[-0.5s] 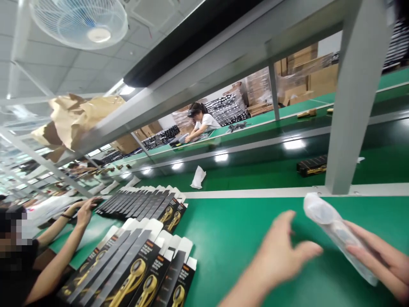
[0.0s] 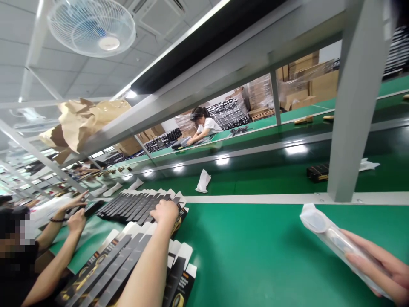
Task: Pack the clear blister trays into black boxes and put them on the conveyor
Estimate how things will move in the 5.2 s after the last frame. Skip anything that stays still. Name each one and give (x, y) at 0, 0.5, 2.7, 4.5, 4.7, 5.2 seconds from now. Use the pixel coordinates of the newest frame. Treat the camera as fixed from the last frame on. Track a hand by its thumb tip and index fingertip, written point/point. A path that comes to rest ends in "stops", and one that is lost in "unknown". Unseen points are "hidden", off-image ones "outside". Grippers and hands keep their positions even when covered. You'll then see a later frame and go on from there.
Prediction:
white wrapped item: hidden outside (383, 171) stops
black product box: (171, 215) (321, 244) (311, 173) stops
white wrapped item: (203, 181) (203, 181) (227, 182) (295, 247) (294, 247) (287, 240)
clear blister tray: hidden hidden (358, 264) hidden (366, 274) (394, 282)
left hand: (179, 205)/(173, 204) (318, 263)/(297, 231) (239, 181)/(238, 180) (285, 227)/(286, 226) (286, 227)/(286, 229) (282, 223)/(282, 224)

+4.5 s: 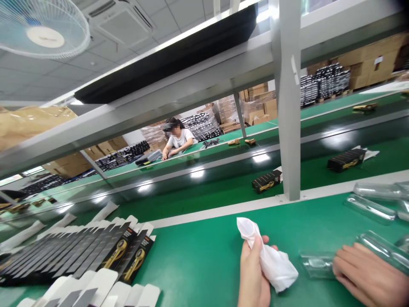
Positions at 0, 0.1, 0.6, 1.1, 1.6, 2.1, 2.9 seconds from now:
white wrapped item: (267, 255) (266, 255) (260, 250) (262, 242) (270, 252) (288, 246) hidden
clear blister tray: hidden (320, 264) (337, 265) (276, 251) (282, 263) (301, 255) hidden
left hand: (256, 236)/(257, 235) (257, 236)/(258, 238) (254, 233)/(254, 234) (261, 241)/(263, 235) (276, 244)/(267, 232) outside outside/(187, 292)

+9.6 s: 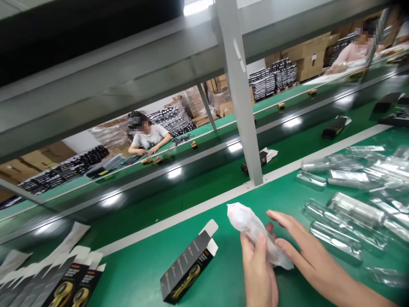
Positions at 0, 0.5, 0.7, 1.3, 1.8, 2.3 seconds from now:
white wrapped item: (257, 234) (271, 221) (269, 235) (288, 262) (232, 192) (233, 166)
clear blister tray: (268, 243) (283, 224) (282, 237) (292, 259) (235, 191) (235, 165)
black product box: (187, 267) (198, 255) (214, 256) (260, 279) (213, 205) (217, 175)
left hand: (257, 232)/(246, 217) (204, 266)/(192, 240) (218, 267)/(206, 250) outside/(245, 262) (214, 208)/(203, 203) (237, 185)/(227, 178)
right hand: (277, 245)/(264, 220) (282, 225)/(273, 215) (276, 231)/(266, 229) (285, 270)/(272, 263) (383, 276)/(352, 245) (366, 264)/(346, 228)

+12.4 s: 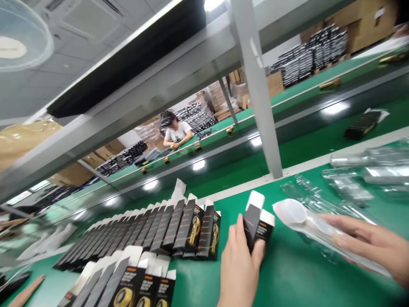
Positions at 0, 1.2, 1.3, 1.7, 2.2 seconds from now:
white wrapped item: (320, 231) (259, 172) (251, 160) (253, 157) (253, 157)
black product box: (253, 225) (239, 185) (236, 170) stops
white wrapped item: (178, 190) (178, 190) (178, 190) (178, 190) (208, 171)
clear blister tray: hidden (303, 219) (303, 219) (292, 218) (280, 217)
left hand: (252, 241)/(239, 216) (238, 192)/(233, 182) (236, 176)/(231, 168) (216, 164)/(212, 161) (213, 164)/(210, 165)
right hand: (331, 230)/(313, 220) (315, 190)/(306, 189) (296, 207)/(295, 199) unknown

